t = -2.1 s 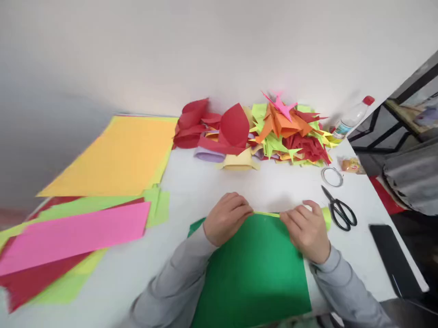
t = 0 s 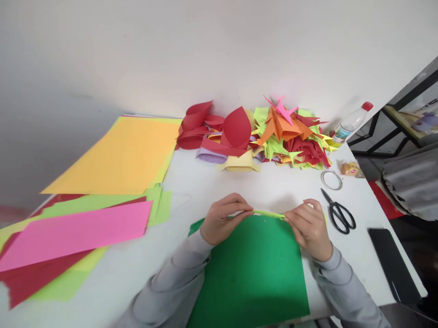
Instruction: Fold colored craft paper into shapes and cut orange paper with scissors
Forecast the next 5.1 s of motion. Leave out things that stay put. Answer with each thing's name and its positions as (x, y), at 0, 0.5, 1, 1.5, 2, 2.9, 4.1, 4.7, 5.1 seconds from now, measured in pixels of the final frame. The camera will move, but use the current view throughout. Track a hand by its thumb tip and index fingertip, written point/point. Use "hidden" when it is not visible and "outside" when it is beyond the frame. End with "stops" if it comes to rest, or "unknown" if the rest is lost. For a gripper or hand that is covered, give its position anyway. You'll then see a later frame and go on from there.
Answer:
lime green folded paper: (271, 214) (273, 212) (271, 220) (273, 221) (272, 221) (273, 220) (274, 217) (262, 228) (266, 230)
left hand: (251, 211)/(255, 213) (252, 208)/(251, 214) (257, 218)/(256, 216) (254, 211)/(253, 214) (255, 213)/(252, 215) (250, 209)/(250, 213) (255, 212)/(252, 203) (270, 233)/(271, 227) (264, 231)/(269, 228)
right hand: (288, 217)/(283, 217) (290, 215)/(284, 216) (286, 223)/(279, 224) (284, 223)/(276, 225) (283, 223)/(277, 225) (284, 223)/(278, 225) (287, 219)/(281, 220) (275, 231)/(270, 235) (277, 232)/(271, 235)

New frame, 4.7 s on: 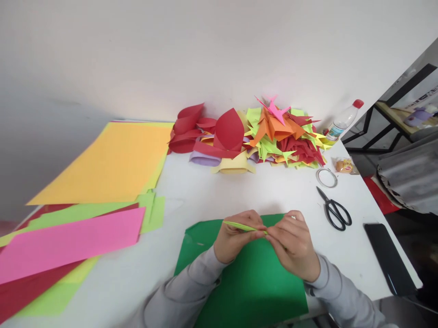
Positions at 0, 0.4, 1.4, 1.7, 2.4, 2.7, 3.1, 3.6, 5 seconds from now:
lime green folded paper: (256, 230) (260, 231) (263, 227) (263, 226) (264, 226) (257, 226) (260, 227) (256, 228) (255, 231)
left hand: (264, 234)/(265, 228) (258, 232)/(263, 229) (247, 220)/(244, 222) (244, 221)/(242, 221) (265, 240)/(269, 221) (258, 226)/(262, 228) (254, 221)/(256, 225) (262, 232)/(265, 232) (262, 234)/(266, 235)
right hand: (270, 232)/(265, 236) (272, 233)/(265, 236) (275, 228)/(269, 229) (276, 227)/(270, 228) (274, 227)/(268, 229) (261, 227)/(259, 232) (255, 229)/(267, 235) (259, 233)/(263, 232) (266, 235)/(267, 236)

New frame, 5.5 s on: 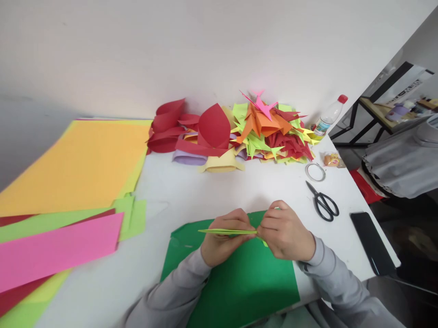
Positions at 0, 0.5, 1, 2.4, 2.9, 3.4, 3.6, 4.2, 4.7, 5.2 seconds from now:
lime green folded paper: (245, 232) (244, 226) (249, 227) (244, 221) (245, 220) (238, 216) (238, 216) (237, 213) (235, 212) (244, 220)
left hand: (254, 234)/(258, 235) (250, 227)/(251, 229) (250, 223)/(250, 228) (238, 212)/(236, 217) (238, 213)/(236, 218) (229, 207)/(227, 212) (229, 207)/(228, 211) (229, 205)/(227, 209) (224, 203)/(222, 207) (240, 209)/(235, 220)
right hand: (260, 230)/(263, 239) (252, 228)/(255, 233) (252, 226)/(256, 233) (249, 224)/(256, 227) (251, 222)/(259, 232) (255, 219)/(262, 226) (254, 221)/(259, 224) (255, 213)/(258, 220) (260, 210)/(264, 221) (249, 224)/(255, 222)

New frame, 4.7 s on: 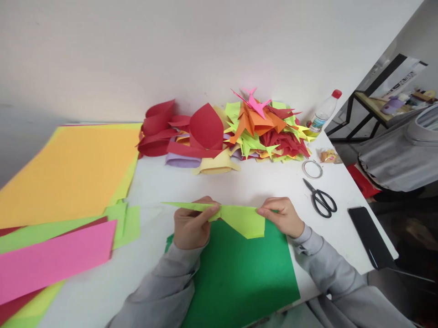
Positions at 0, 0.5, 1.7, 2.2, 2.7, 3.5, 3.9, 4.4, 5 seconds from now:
lime green folded paper: (230, 214) (240, 222) (234, 218) (235, 215) (237, 212) (233, 206) (231, 254) (253, 221) (244, 221)
left hand: (219, 205)/(217, 209) (235, 210)/(230, 221) (231, 208)/(225, 209) (229, 206)/(224, 207) (233, 211)/(233, 212) (222, 198)/(220, 187) (252, 225)/(255, 220) (246, 234)/(249, 229) (240, 233)/(244, 225)
right hand: (256, 211)/(261, 221) (245, 225)/(252, 223) (263, 197)/(259, 213) (252, 211)/(260, 220) (255, 209)/(253, 208) (253, 229)/(252, 217) (258, 220)/(243, 220) (262, 222)/(261, 219) (256, 225)/(253, 227)

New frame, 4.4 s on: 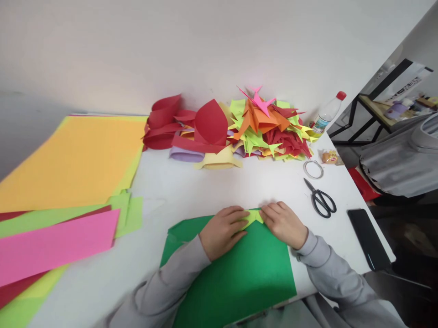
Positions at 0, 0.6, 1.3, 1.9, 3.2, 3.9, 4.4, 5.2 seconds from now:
lime green folded paper: (253, 217) (245, 217) (247, 217) (248, 217) (238, 220) (236, 218) (233, 219) (232, 218)
left hand: (246, 230)/(249, 225) (240, 228)/(244, 220) (236, 229)/(248, 221) (239, 229)/(248, 223) (221, 240)/(230, 230) (223, 240)/(233, 233) (215, 244)/(229, 240) (225, 225)/(223, 229)
right hand: (262, 219)/(260, 215) (255, 221)/(253, 223) (254, 224)/(250, 222) (255, 223)/(250, 221) (249, 220)/(247, 220) (240, 231)/(239, 225) (231, 234)/(239, 233) (229, 231)/(239, 230)

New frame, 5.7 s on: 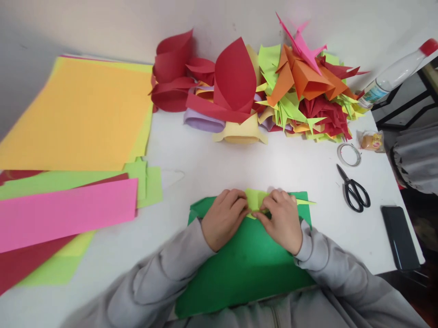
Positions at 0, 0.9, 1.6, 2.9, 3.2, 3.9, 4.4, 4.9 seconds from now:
left hand: (248, 207)/(247, 209) (236, 208)/(237, 212) (232, 201)/(233, 204) (255, 239)/(252, 220) (255, 239)/(252, 220) (255, 239)/(253, 221) (255, 237)/(254, 220) (249, 234)/(252, 220)

